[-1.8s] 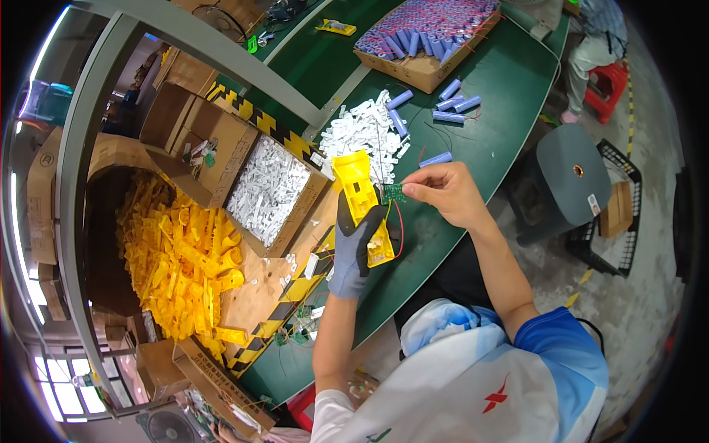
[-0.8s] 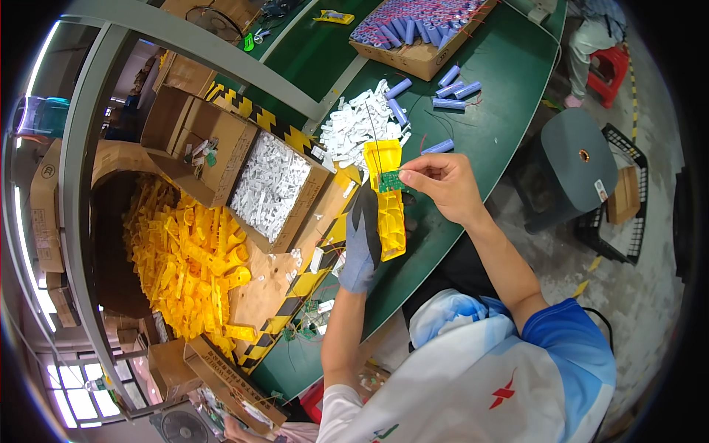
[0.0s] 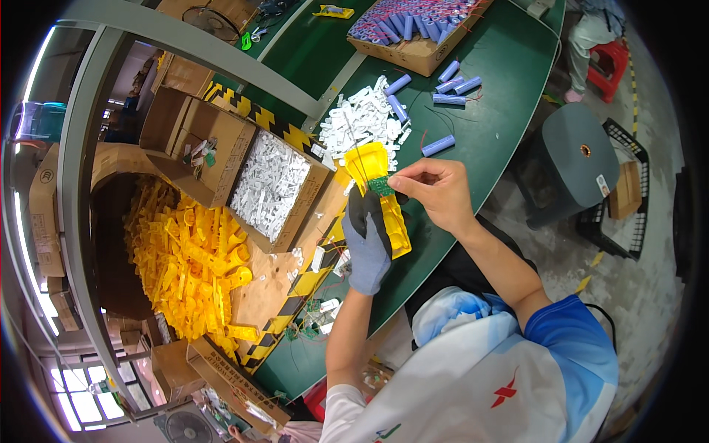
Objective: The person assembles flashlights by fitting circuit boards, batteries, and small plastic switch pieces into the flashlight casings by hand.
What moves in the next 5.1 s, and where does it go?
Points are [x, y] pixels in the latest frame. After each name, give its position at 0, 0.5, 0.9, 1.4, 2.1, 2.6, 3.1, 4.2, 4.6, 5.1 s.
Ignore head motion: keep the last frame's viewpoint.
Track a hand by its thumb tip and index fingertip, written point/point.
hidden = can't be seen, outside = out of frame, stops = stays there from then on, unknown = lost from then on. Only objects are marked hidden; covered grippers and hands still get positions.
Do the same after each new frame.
yellow flashlight casing: [381, 200] [377, 204] [383, 209] [383, 206] [377, 207] [378, 206] [379, 208] [409, 211] [409, 213] [414, 216]
green circuit board with wires: [381, 186] [373, 187] [379, 193] [374, 190] [371, 192] [371, 192] [373, 205] hidden hidden hidden
purple cylindrical battery: [439, 145] [439, 145] [439, 145] [439, 145] [439, 145] [439, 145] [439, 145] [440, 154] [430, 194] [432, 200]
left hand: [369, 193]/[380, 189] [361, 196]/[375, 192] [358, 200]/[382, 194] [377, 213]/[368, 200] [376, 188]/[382, 187] [367, 199]/[367, 191] [375, 217]/[379, 206] [428, 213]/[414, 205] [426, 211]/[412, 203] [417, 224]/[402, 209]
right hand: [394, 183]/[394, 180] [389, 196]/[389, 186] [397, 201]/[398, 196] [389, 193]/[393, 190] [387, 194]/[393, 194] [383, 193]/[389, 193] [415, 227]/[407, 203] [451, 161]/[444, 149] [436, 198]/[437, 187] [438, 205]/[438, 193]

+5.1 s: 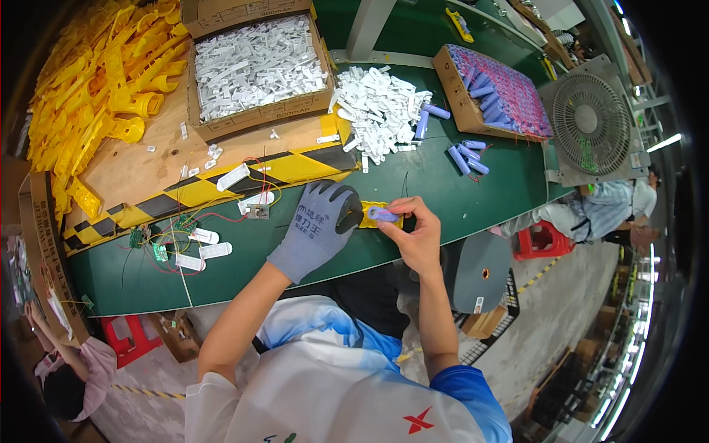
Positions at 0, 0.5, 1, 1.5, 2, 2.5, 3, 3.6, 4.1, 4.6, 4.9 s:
yellow flashlight casing: [357, 214] [357, 215] [357, 217] [352, 215] [327, 223] [328, 221] [329, 222] [329, 222] [331, 221] [330, 219] [325, 219]
purple cylindrical battery: [383, 215] [378, 216] [372, 217] [370, 216] [344, 226] [343, 224] [345, 224] [347, 223] [350, 222] [347, 221] [344, 219]
small white plastic switch piece: hidden hidden hidden hidden hidden [402, 195] [379, 223] [373, 224] [371, 222] hidden hidden
left hand: [351, 222]/[351, 199] [347, 223]/[345, 202] [345, 228]/[346, 209] [349, 226]/[354, 207] [326, 238]/[326, 216] [338, 236]/[340, 207] [341, 237]/[343, 207] [343, 236]/[344, 207] [343, 234]/[344, 207] [343, 233]/[344, 205] [320, 233]/[322, 207]
right hand: [383, 222]/[395, 214] [377, 225]/[383, 211] [376, 228]/[378, 217] [375, 220]/[380, 215] [381, 156]/[381, 149] [406, 205]/[419, 181] [384, 235]/[389, 233] [373, 233]/[381, 231] [373, 232]/[378, 226] [458, 163]/[460, 161] [420, 156]/[422, 151]

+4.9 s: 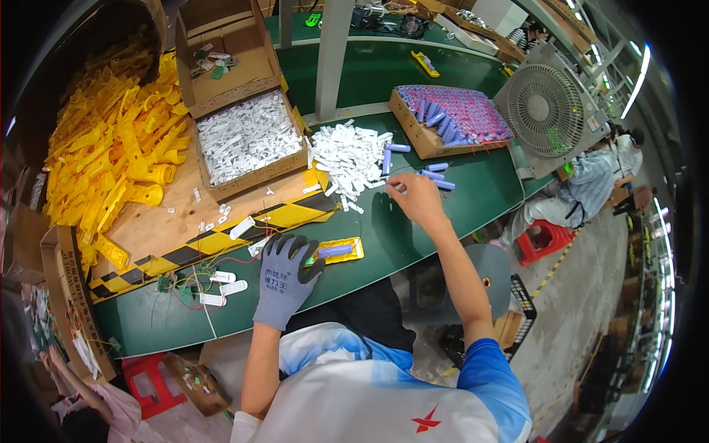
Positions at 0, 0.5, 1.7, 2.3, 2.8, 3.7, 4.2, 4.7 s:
yellow flashlight casing: [321, 253] [318, 255] [320, 257] [325, 267] [330, 254] [339, 251] [341, 252] [334, 256]
green circuit board with wires: hidden hidden [307, 258] [320, 250] [332, 237] [340, 232] stops
purple cylindrical battery: [336, 250] [333, 252] [336, 254] [334, 278] [331, 269] [338, 272] hidden hidden
small white plastic switch piece: hidden hidden [374, 173] [362, 225] [350, 245] [347, 234] [349, 235] [341, 235]
left hand: [319, 264]/[316, 243] [310, 263]/[310, 252] [302, 290]/[284, 270] [317, 253]/[305, 245] [321, 241]/[319, 227] [332, 233]/[331, 222] [340, 236]/[333, 223] [333, 238]/[329, 228]
right hand: [392, 189]/[394, 184] [375, 183]/[377, 177] [374, 180]/[375, 166] [362, 226]/[357, 223] [346, 248]/[348, 248] [345, 245]/[345, 225] [347, 247]/[348, 226] [339, 245]/[337, 228]

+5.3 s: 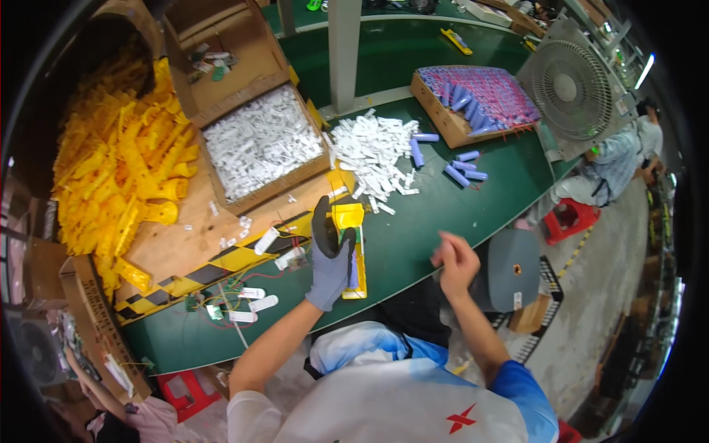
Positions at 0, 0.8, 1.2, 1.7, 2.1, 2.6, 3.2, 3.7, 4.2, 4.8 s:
yellow flashlight casing: [352, 251] [381, 59] [335, 50] [385, 51] stops
purple cylindrical battery: [353, 271] [387, 65] [340, 52] [390, 51] stops
green circuit board with wires: [297, 262] [297, 262] [297, 262] [297, 262] [297, 262] [297, 262] [297, 262] [321, 262] [385, 238] [321, 248]
left hand: [354, 234]/[331, 205] [378, 42]/[375, 39] [334, 38]/[331, 45] [377, 3]/outside [461, 156]/[480, 150] [347, 309]/[338, 288] [272, 274]/[252, 254] [310, 266]/[315, 246] [133, 239]/[118, 226] [278, 240]/[236, 219]
right hand: [441, 247]/[436, 236] [491, 260]/[501, 254] [499, 268]/[514, 261] [499, 262]/[512, 256] [510, 270]/[516, 269] [431, 167]/[438, 156] [421, 160]/[419, 149] [379, 212]/[375, 200] [380, 235]/[370, 235] [333, 253]/[335, 257]

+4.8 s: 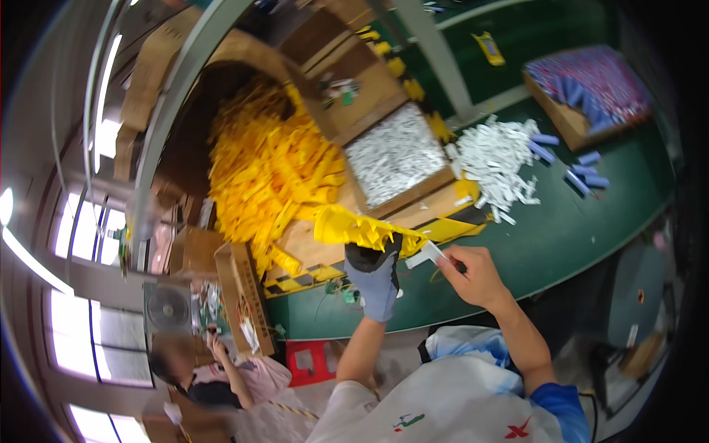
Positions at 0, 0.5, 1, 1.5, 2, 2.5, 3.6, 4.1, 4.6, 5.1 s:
yellow flashlight casing: [368, 231] [424, 275] [414, 249] [356, 232] [353, 212] [440, 242] [470, 251] [475, 252] [470, 252] [467, 257]
green circuit board with wires: [435, 256] [466, 255] [474, 255] [469, 259] [464, 262] [467, 251] [474, 241] [480, 240] [473, 241] [468, 244]
left hand: [399, 246]/[365, 226] [433, 269]/[416, 250] [430, 247]/[421, 230] [378, 240]/[345, 221] [385, 219]/[355, 198] [447, 268]/[433, 234] [459, 249]/[475, 242] [466, 247]/[476, 240] [464, 249]/[465, 239] [458, 253]/[462, 245]
right hand: [443, 262]/[447, 264] [459, 259]/[459, 253] [463, 256]/[462, 237] [459, 276]/[461, 242] [470, 260]/[471, 266] [477, 242]/[477, 268] [483, 243]/[482, 236] [488, 239]/[488, 232] [483, 241]/[482, 235] [476, 244]/[476, 248]

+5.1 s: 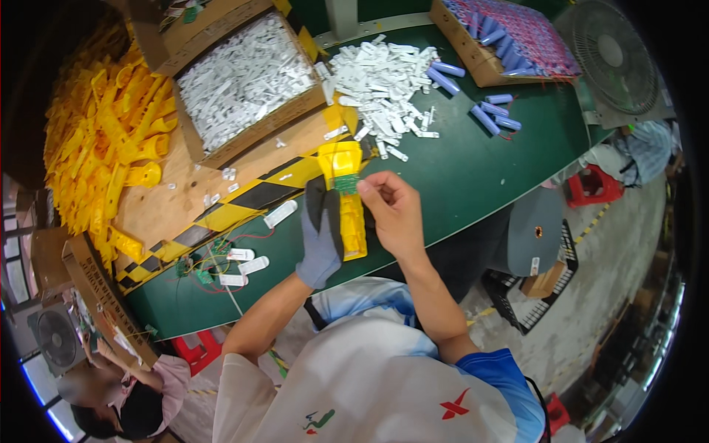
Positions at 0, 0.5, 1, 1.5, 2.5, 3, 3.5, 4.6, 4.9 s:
yellow flashlight casing: [347, 200] [344, 198] [347, 202] [342, 197] [369, 180] [372, 186] stops
green circuit board with wires: [347, 184] [345, 181] [346, 184] [340, 177] [370, 161] [378, 167] [384, 167] [389, 171] [386, 174]
small white plastic switch piece: hidden hidden hidden hidden [391, 157] [388, 169] [394, 166] [400, 174] [397, 174]
left hand: [334, 196]/[337, 184] [333, 189]/[336, 183] [340, 193]/[341, 181] [337, 182]/[328, 159] [362, 172]/[356, 147] [371, 177]/[365, 156] [375, 179]/[370, 155] [380, 185]/[375, 157] [379, 183]/[373, 160]
right hand: [359, 184]/[359, 189] [355, 185]/[359, 192] [358, 186]/[362, 193] [430, 115]/[430, 116] [398, 159]/[392, 141] [385, 180]/[392, 161] [389, 185]/[399, 150] [397, 186]/[399, 160] [393, 195]/[392, 161]

